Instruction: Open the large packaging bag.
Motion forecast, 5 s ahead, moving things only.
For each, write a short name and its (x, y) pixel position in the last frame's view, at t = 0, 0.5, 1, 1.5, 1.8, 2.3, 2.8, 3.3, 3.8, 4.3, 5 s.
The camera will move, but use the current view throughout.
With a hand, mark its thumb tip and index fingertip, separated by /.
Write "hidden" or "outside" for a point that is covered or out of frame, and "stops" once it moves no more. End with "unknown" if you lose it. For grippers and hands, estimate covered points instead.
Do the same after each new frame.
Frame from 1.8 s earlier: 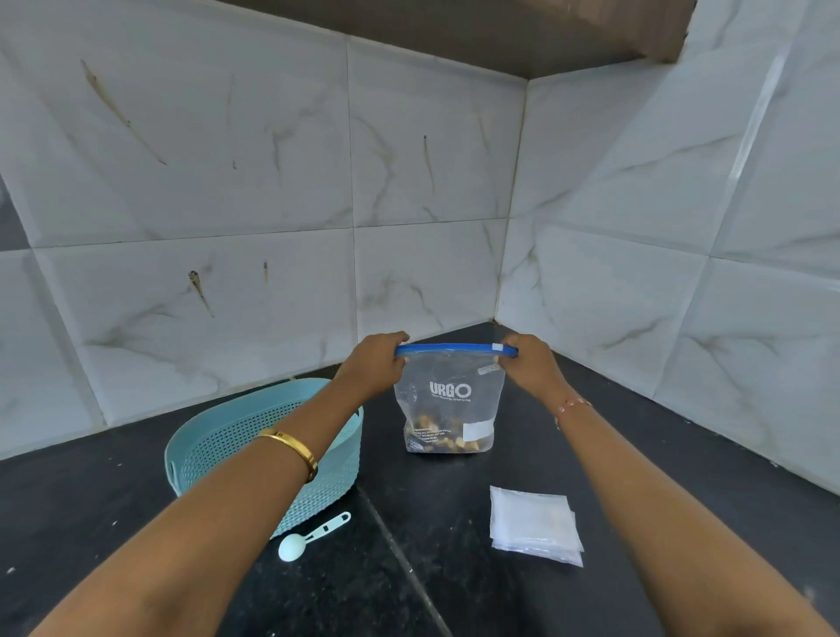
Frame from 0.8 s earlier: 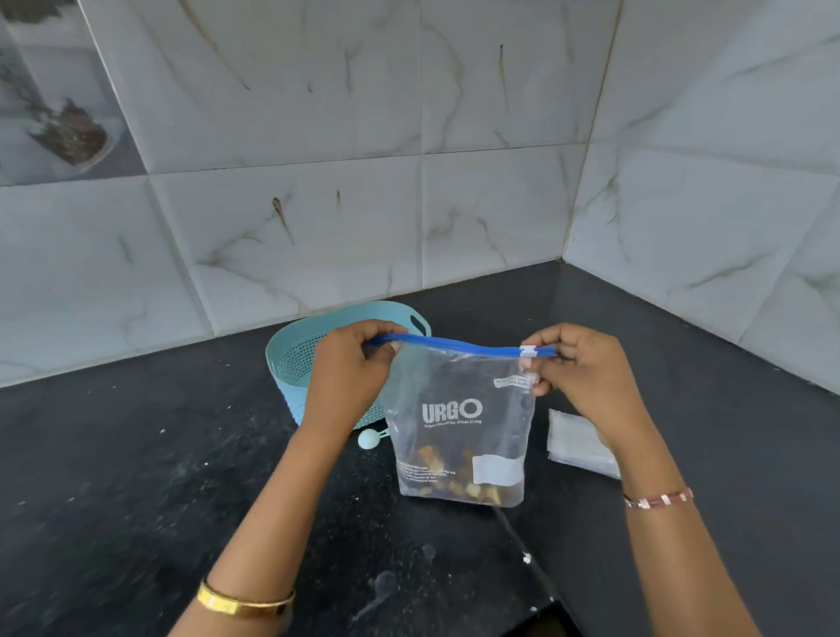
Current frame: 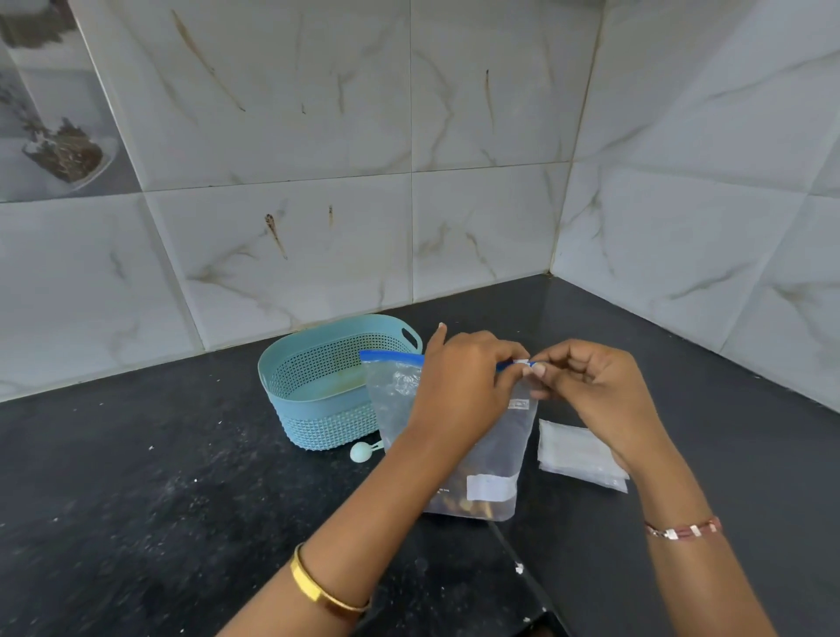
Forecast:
large clear zip bag with blue seal: (475, 453) (478, 421) (471, 419) (470, 426) (474, 418) (471, 410) (464, 427) (459, 451) (465, 449) stops
left hand: (527, 356)/(530, 354) (416, 349)/(417, 352) (479, 357)/(462, 355) (477, 360)/(474, 378) (449, 367)/(459, 372) (435, 382)/(452, 365) (440, 374)/(449, 401) (423, 374)/(451, 398) (424, 376)/(453, 406) (436, 373)/(440, 393) (426, 385)/(443, 371)
right hand: (532, 366)/(526, 367) (550, 326)/(547, 325) (520, 312)/(533, 295) (488, 378)/(481, 393) (501, 379)/(490, 377) (517, 375)/(495, 363) (477, 384)/(486, 405) (479, 407)/(462, 405) (489, 403)/(482, 410) (485, 373)/(503, 343) (471, 380)/(511, 345)

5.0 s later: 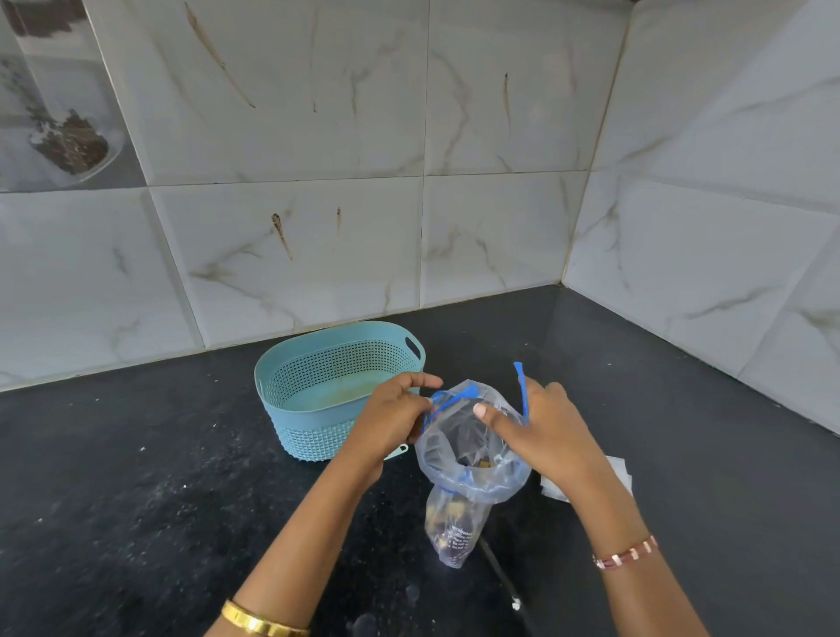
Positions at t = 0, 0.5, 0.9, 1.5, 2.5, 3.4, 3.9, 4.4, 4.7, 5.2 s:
large clear zip bag with blue seal: (467, 470) (463, 474) (457, 474) (456, 480) (452, 489) (444, 484) (443, 488) (432, 478) (432, 482) (438, 480)
left hand: (426, 402)/(445, 388) (462, 395)/(440, 425) (447, 388)/(457, 417) (446, 392)/(444, 421) (444, 420)/(416, 450) (428, 452)/(446, 443) (429, 413)/(416, 413) (429, 413)/(416, 427) (428, 416)/(411, 423) (416, 458)/(423, 470)
right hand: (474, 401)/(518, 363) (473, 398)/(478, 373) (473, 394)/(476, 393) (479, 411)/(465, 421) (464, 432)/(473, 429) (479, 444)/(453, 442) (474, 428)/(470, 423) (437, 511)/(440, 528) (443, 477)/(446, 468) (468, 467)/(459, 463)

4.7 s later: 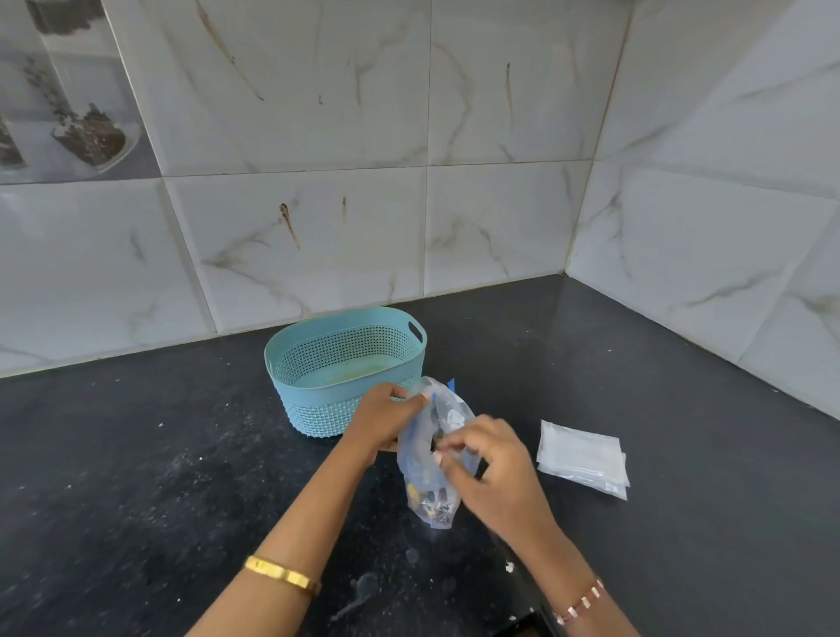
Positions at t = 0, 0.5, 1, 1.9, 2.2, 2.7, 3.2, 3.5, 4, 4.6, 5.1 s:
large clear zip bag with blue seal: (430, 453) (437, 452) (439, 463) (447, 459) (446, 468) (442, 473) (447, 472) (446, 472) (444, 471) (446, 469) (449, 466)
left hand: (428, 394)/(412, 401) (416, 432)/(423, 443) (402, 433)/(426, 433) (415, 415)/(441, 419) (413, 423)/(425, 431) (433, 440)/(450, 431) (437, 447)/(444, 413) (423, 450)/(440, 433) (415, 450)/(441, 429) (433, 453)/(447, 429) (435, 461)/(454, 426)
right hand: (440, 446)/(444, 439) (465, 441)/(457, 437) (475, 459)/(457, 446) (459, 417)/(450, 425) (466, 421)/(461, 427) (455, 456)/(443, 442) (458, 443)/(469, 465) (457, 443)/(472, 435) (473, 460)/(459, 451) (462, 454)/(453, 440) (486, 444)/(473, 426)

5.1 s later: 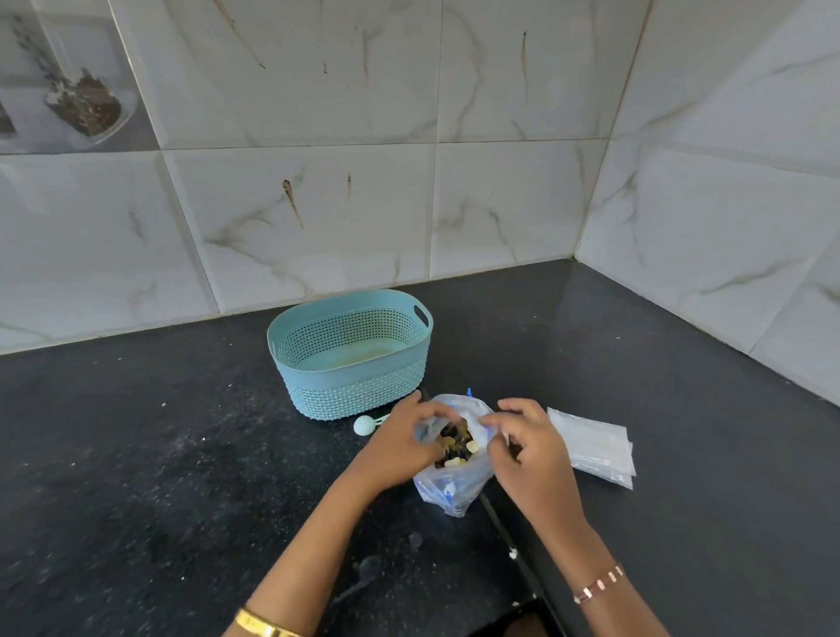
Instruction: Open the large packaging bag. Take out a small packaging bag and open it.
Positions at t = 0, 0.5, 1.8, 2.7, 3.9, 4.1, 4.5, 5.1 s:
large clear zip bag with blue seal: (454, 453) (459, 439) (466, 412) stops
stack of small clear zip bags: (595, 447) (595, 447) (588, 439) (592, 422) (355, 452) (332, 461) (323, 473) (339, 485)
single small clear zip bag: hidden hidden hidden hidden hidden hidden (326, 466) (308, 434)
left hand: (440, 448)/(461, 413) (428, 405)/(439, 415) (560, 429)/(556, 434) (565, 444)/(566, 437) (328, 480)/(319, 462) (298, 492)/(305, 470) (280, 469)/(283, 487) (306, 440)/(309, 446)
right hand: (493, 432)/(480, 413) (485, 417)/(484, 416) (619, 449)/(623, 458) (609, 441)/(616, 436) (389, 464)/(398, 426) (375, 461)/(390, 415) (348, 454)/(355, 430) (309, 449)/(311, 437)

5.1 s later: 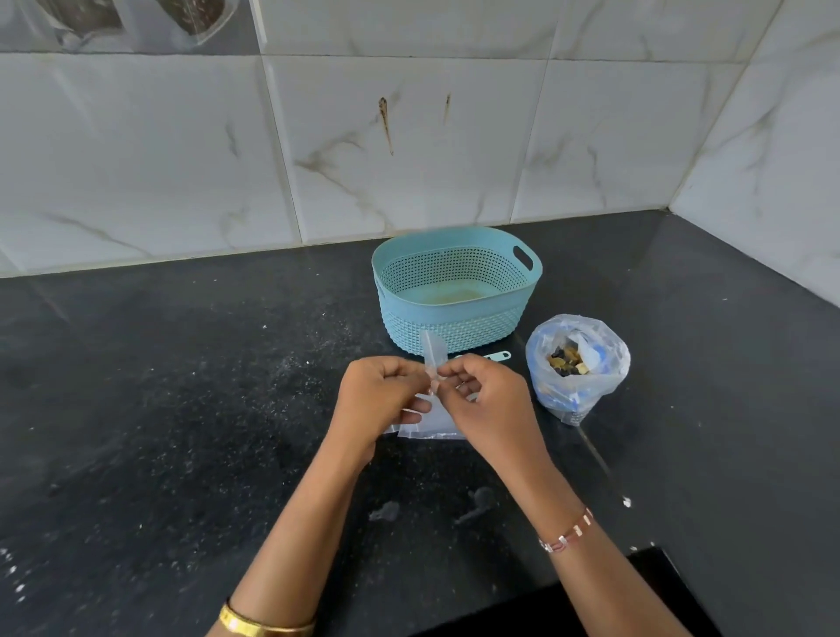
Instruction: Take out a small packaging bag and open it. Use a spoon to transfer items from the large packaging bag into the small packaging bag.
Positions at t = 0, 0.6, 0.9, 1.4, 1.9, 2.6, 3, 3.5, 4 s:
mint plastic measuring spoon: (493, 357) (493, 357) (493, 357) (493, 357) (487, 357) (479, 357) (474, 368) (472, 359) (566, 316)
single small clear zip bag: (434, 365) (449, 358) (465, 365) (453, 366) (461, 367) (452, 364) (445, 363) (447, 366) (502, 379)
left hand: (431, 371)/(438, 376) (465, 365)/(466, 375) (465, 371)/(460, 387) (440, 370)/(446, 352) (457, 364)/(470, 342) (457, 390)/(457, 333) (452, 389)/(447, 333) (455, 394)/(452, 337) (509, 398)/(512, 348)
right hand: (436, 380)/(436, 368) (473, 368)/(471, 390) (487, 360)/(495, 377) (466, 368)/(469, 366) (485, 352)/(484, 347) (498, 340)/(490, 344) (493, 354)/(489, 360) (493, 352)/(487, 358) (584, 326)/(582, 326)

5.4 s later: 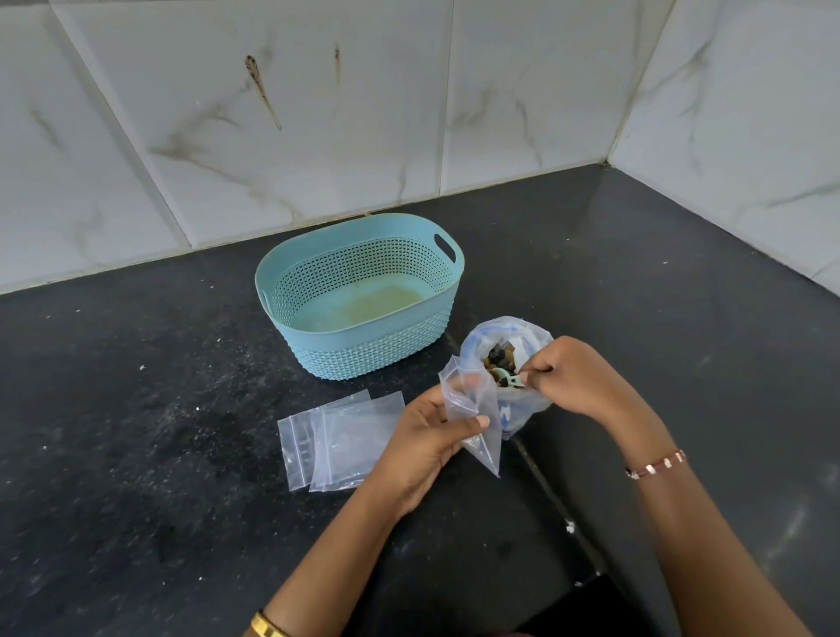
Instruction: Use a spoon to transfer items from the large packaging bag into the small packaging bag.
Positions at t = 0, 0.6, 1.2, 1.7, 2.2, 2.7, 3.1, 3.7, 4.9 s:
mint plastic measuring spoon: (511, 378) (514, 366) (523, 364) (502, 356) (475, 364) (539, 346) (502, 340) (502, 350) (515, 376)
single small clear zip bag: (472, 411) (475, 408) (462, 398) (457, 397) (452, 401) (455, 398) (463, 398) (461, 400) (451, 399)
left hand: (489, 427)/(491, 385) (485, 420)/(494, 386) (471, 411)/(477, 373) (465, 409)/(470, 369) (464, 410)/(463, 379) (465, 407)/(470, 380) (473, 404)/(476, 386) (474, 406)/(477, 386) (467, 408)/(471, 391)
right hand: (527, 373)/(514, 377) (523, 373)/(513, 376) (538, 365)/(525, 372) (521, 353)/(507, 358) (505, 373)/(495, 357) (553, 344)/(542, 341) (510, 353)/(510, 356) (512, 356)/(512, 351) (523, 377)/(512, 379)

